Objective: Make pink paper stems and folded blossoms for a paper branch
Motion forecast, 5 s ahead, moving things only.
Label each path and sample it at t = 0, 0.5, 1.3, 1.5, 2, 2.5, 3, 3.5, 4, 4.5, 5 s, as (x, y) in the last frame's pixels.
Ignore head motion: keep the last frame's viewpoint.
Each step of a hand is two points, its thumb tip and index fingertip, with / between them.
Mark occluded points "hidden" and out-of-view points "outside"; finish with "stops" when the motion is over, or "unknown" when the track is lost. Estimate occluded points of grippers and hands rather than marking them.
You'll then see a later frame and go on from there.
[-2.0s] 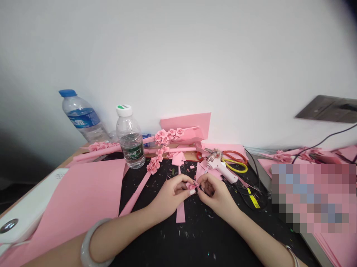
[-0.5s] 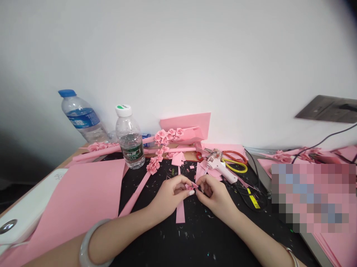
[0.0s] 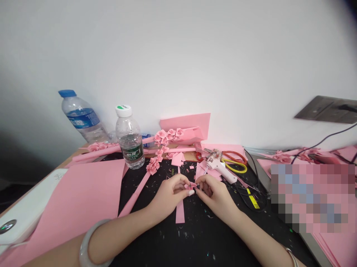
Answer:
left hand: (194, 192)/(191, 187) (194, 191)/(191, 187) (194, 188)/(191, 184) (193, 185)/(189, 177) (195, 193)/(194, 183) (197, 196)/(192, 186) (198, 198)/(194, 187) (198, 197)/(195, 187) (197, 196)/(193, 186) (197, 199)/(194, 190) (196, 200)/(196, 187)
right hand: (198, 189)/(197, 186) (198, 188)/(197, 185) (201, 187)/(196, 186) (201, 187)/(196, 181) (200, 186)/(200, 189) (198, 186)/(199, 189) (198, 182)/(202, 189) (199, 181)/(203, 188) (197, 186)/(200, 191) (198, 184)/(204, 192) (195, 188)/(197, 190)

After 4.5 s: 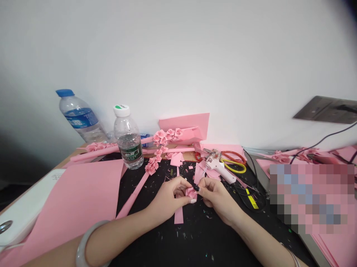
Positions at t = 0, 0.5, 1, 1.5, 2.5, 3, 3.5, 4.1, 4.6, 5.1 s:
small pink paper blossom: (191, 193) (191, 193) (192, 194) (193, 196) (193, 197) (193, 197) (193, 191) (191, 196) (193, 198) (196, 202)
left hand: (196, 200)/(193, 191) (195, 200)/(195, 187) (195, 201)/(193, 192) (195, 202)/(195, 195) (194, 205)/(194, 197) (195, 201)/(194, 199) (196, 195)/(193, 188) (196, 202)/(193, 192) (195, 204)/(194, 201) (197, 205)/(198, 203)
right hand: (196, 184)/(203, 193) (194, 189)/(196, 190) (195, 186)/(202, 191) (199, 181)/(205, 191) (195, 187)/(201, 196) (196, 186)/(201, 195) (197, 181)/(201, 191) (193, 191)/(196, 196) (194, 188)/(201, 195) (195, 187)/(202, 194)

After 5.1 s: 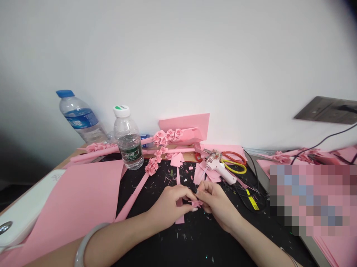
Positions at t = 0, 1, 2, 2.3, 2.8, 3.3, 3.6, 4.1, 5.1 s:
small pink paper blossom: (196, 203) (190, 187) (190, 189) (191, 188) (192, 163) (187, 155) stops
left hand: (197, 206)/(198, 204) (191, 186)/(189, 182) (189, 182)/(196, 189) (185, 179)/(192, 182) (191, 187)/(187, 195) (182, 175)/(173, 197) (184, 176)/(174, 199) stops
right hand: (195, 188)/(203, 195) (198, 192)/(194, 188) (199, 191)/(194, 188) (201, 190)/(197, 190) (200, 163)/(197, 163) (201, 155)/(196, 154) (209, 141)/(204, 137) (213, 134)/(209, 134) (201, 133)/(199, 126)

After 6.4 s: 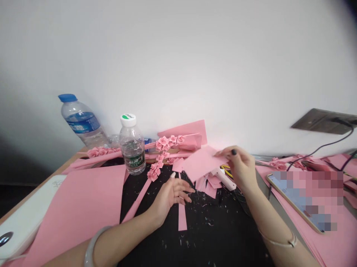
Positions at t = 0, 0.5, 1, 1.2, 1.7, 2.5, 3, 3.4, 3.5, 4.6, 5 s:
pink paper rectangle: (202, 162) (216, 155) (227, 161) stops
larger pink paper square: hidden hidden (190, 142) (188, 142) (192, 180) (189, 190) (197, 208) (199, 213) (199, 215) (195, 217) (195, 217)
small pink paper square: hidden hidden hidden hidden hidden (192, 147) (191, 190) (192, 197) (192, 198) (189, 195) (188, 189)
left hand: (177, 174)/(187, 187) (188, 183)/(188, 181) (187, 183)/(188, 183) (186, 183)/(188, 183) (178, 174)/(186, 176) (182, 180)/(184, 176) (190, 189)/(192, 178) (185, 193)/(186, 171) (184, 192)/(185, 171) (182, 189)/(186, 185) (179, 184)/(182, 178)
right hand: (225, 151)/(222, 153) (230, 152)/(227, 147) (192, 141)/(191, 135) (195, 138)/(193, 139) (212, 187)/(212, 190) (204, 152)/(199, 152) (202, 193)/(206, 180) (203, 196)/(203, 191) (203, 197)/(203, 193) (199, 158)/(192, 163) (201, 195)/(201, 194)

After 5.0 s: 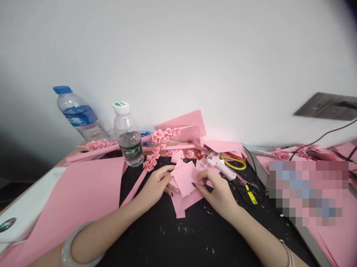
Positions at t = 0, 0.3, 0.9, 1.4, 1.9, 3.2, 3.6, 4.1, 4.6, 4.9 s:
small pink paper square: (186, 178) (191, 177) (188, 187) (189, 182) (186, 182) (183, 183) (183, 183) (184, 188) stops
small pink paper square: (176, 185) (179, 181) (182, 176) (185, 171) stops
left hand: (177, 173)/(180, 167) (174, 171)/(178, 164) (186, 186)/(190, 175) (186, 186)/(191, 189) (182, 178)/(189, 177) (181, 177)/(188, 175) (181, 178)/(189, 175) (183, 183)/(191, 177) (185, 184)/(192, 184) (184, 182)/(191, 182)
right hand: (199, 183)/(199, 182) (205, 177)/(206, 160) (195, 187)/(192, 173) (200, 184)/(194, 171) (203, 190)/(188, 176) (199, 194)/(180, 183) (198, 194)/(179, 183) (199, 196)/(189, 183) (194, 190)/(201, 198) (191, 189)/(199, 200)

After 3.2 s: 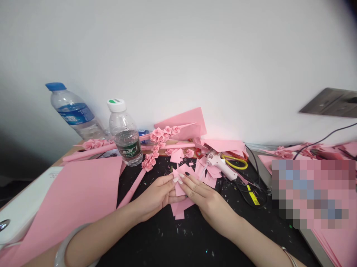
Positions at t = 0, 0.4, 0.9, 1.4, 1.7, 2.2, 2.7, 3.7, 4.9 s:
small pink paper square: (181, 184) (181, 184) (183, 189) (184, 192) (183, 190) (186, 188) (186, 188) (186, 190) (192, 223)
left hand: (179, 178)/(188, 176) (180, 178)/(188, 176) (182, 184)/(190, 178) (184, 185)/(191, 184) (182, 183)/(190, 182) (185, 187)/(177, 198) (187, 194)/(178, 203) (184, 192)/(175, 200) (188, 221)/(171, 223)
right hand: (198, 195)/(178, 184) (197, 195)/(178, 184) (198, 197)/(188, 184) (194, 191)/(201, 199) (190, 190)/(198, 201) (189, 190)/(196, 205) (189, 191)/(197, 204) (194, 188)/(207, 204) (191, 194)/(197, 203)

